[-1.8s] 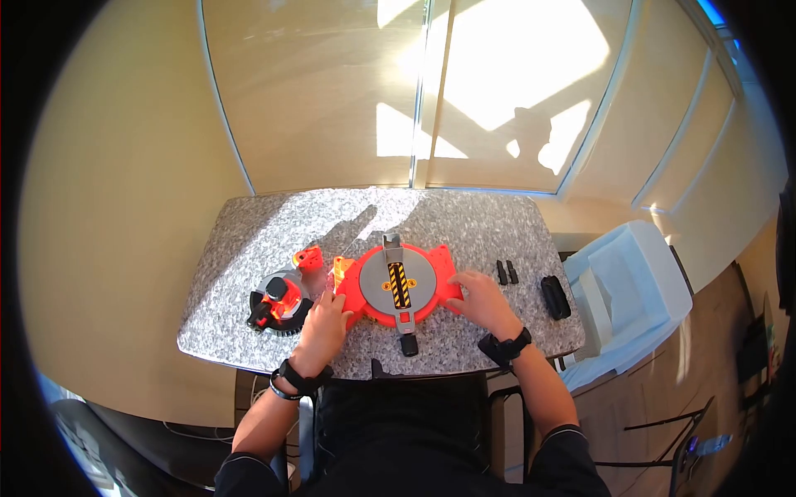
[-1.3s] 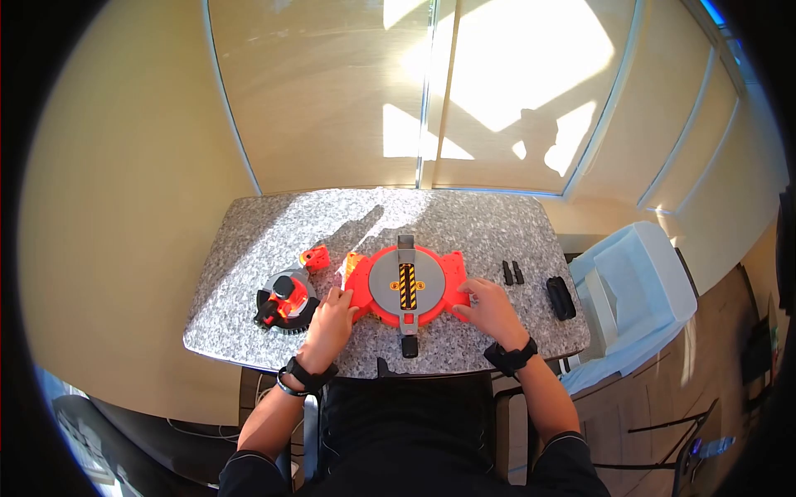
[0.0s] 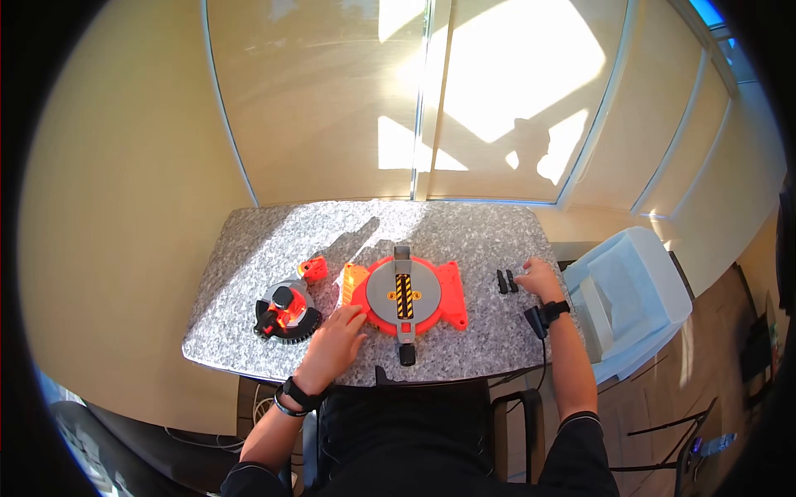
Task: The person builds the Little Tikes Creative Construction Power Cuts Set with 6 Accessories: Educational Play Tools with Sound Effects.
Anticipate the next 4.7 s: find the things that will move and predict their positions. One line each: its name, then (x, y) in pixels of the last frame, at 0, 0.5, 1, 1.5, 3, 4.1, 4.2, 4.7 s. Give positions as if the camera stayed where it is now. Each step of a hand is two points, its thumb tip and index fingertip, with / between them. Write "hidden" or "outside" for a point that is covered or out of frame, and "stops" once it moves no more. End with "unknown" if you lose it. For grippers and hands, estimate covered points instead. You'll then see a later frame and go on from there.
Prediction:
small black fence piece: (511, 281) (511, 280) (505, 264) (462, 262) (436, 282) stops
left hand: (364, 335)/(365, 313) (361, 330)/(364, 313) (351, 332)/(364, 312) (352, 334)/(362, 314) (353, 343)/(363, 313) (361, 320)/(357, 306) (360, 317)/(355, 304) (356, 312)/(351, 300)
right hand: (516, 277)/(526, 266) (510, 281)/(522, 266) (504, 270)/(511, 266) (472, 267)/(472, 258) (450, 277)/(440, 273) (479, 266)/(479, 256) (487, 264)/(491, 256) (493, 276)/(506, 270)

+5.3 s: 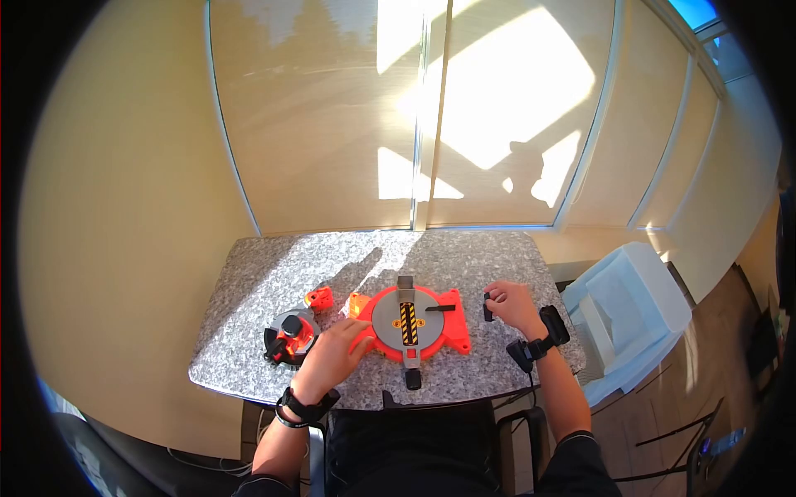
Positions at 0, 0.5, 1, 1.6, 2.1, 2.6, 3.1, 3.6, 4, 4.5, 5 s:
small black fence piece: (488, 307) (436, 330) (411, 334) (373, 308) stops
left hand: (371, 338)/(368, 323) (400, 341)/(404, 322) (394, 340)/(400, 327) (360, 306)/(366, 299) (361, 308)/(369, 301) (362, 309)/(368, 303) (363, 307)/(369, 304) (359, 309)/(367, 299) (284, 294)/(290, 284) (262, 323)/(258, 316) (276, 328)/(271, 317)
right hand: (489, 300)/(487, 289) (446, 324)/(447, 314) (423, 335)/(425, 323) (454, 346)/(454, 336) (460, 347)/(461, 336) (459, 346)/(460, 337) (458, 345)/(460, 339) (459, 345)/(459, 338) (460, 346)/(460, 338) (462, 346)/(462, 337) (466, 347)/(466, 337)

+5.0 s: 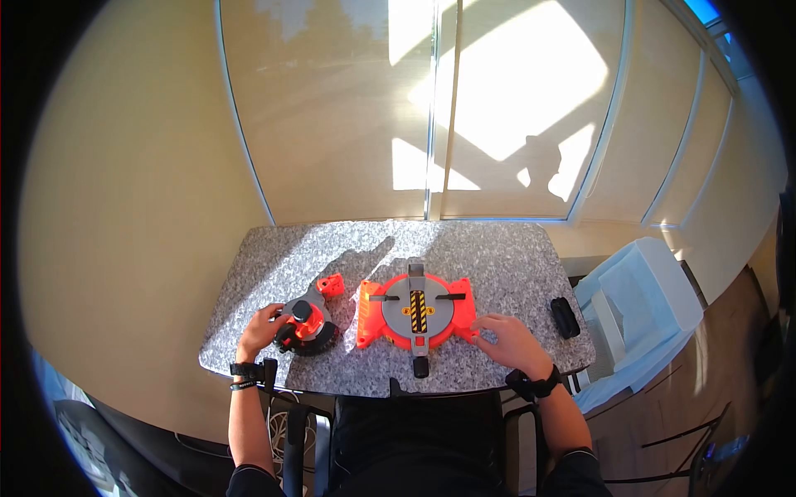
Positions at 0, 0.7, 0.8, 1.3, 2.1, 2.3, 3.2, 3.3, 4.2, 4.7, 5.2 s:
red, gray and black toy saw head: (306, 321) (303, 314) (311, 315) (371, 329) (396, 317) (398, 297) (435, 232) (434, 234) (434, 246) (432, 261) (434, 267)
left hand: (286, 314)/(282, 304) (281, 310)/(276, 288) (289, 312)/(283, 289) (352, 326)/(346, 298) (360, 316)/(358, 279) (345, 302)/(340, 265) (373, 331)/(374, 313) (376, 333)/(379, 317) (375, 338)/(380, 326) stops
right hand: (474, 336)/(475, 326) (460, 320)/(455, 302) (449, 308)/(442, 285) (406, 314)/(386, 283) (416, 303)/(405, 267) (417, 291)/(412, 253) (420, 247)/(419, 227) (419, 247)/(416, 228) (417, 258)/(420, 245) (418, 269)/(414, 255) (420, 271)/(415, 256)

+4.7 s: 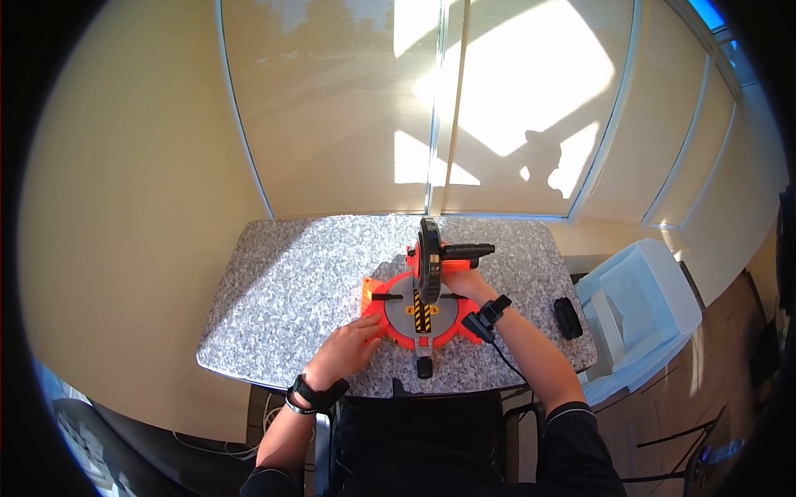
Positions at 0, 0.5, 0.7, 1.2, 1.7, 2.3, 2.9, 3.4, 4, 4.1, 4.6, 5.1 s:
red, gray and black toy saw head: (438, 260) (439, 266) (439, 267) (438, 268) (438, 268) (439, 269) (439, 273) (436, 290) (435, 304) (435, 305) (435, 304) (436, 292)
right hand: (422, 267)/(418, 253) (424, 269)/(419, 254) (423, 265)/(419, 252) (424, 264)/(418, 249) (428, 281)/(421, 258) (472, 286)/(474, 230) (454, 285)/(455, 261) (454, 312)/(454, 287) (449, 339)/(449, 306) (450, 341)/(450, 308) (448, 340)/(450, 306) (451, 324)/(452, 286)

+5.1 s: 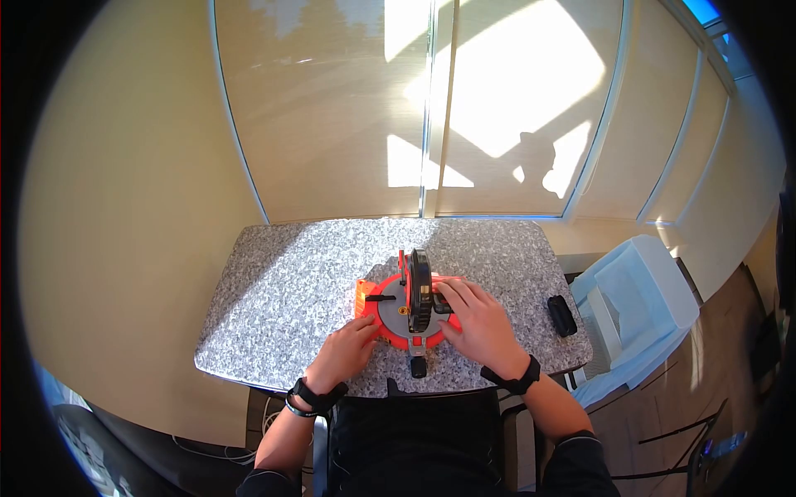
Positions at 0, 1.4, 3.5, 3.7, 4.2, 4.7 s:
right hand: (442, 322)/(442, 285) (448, 290)/(446, 268) (450, 328)/(445, 295) (451, 321)/(448, 289) (465, 314)/(477, 266) (521, 316)/(536, 277)

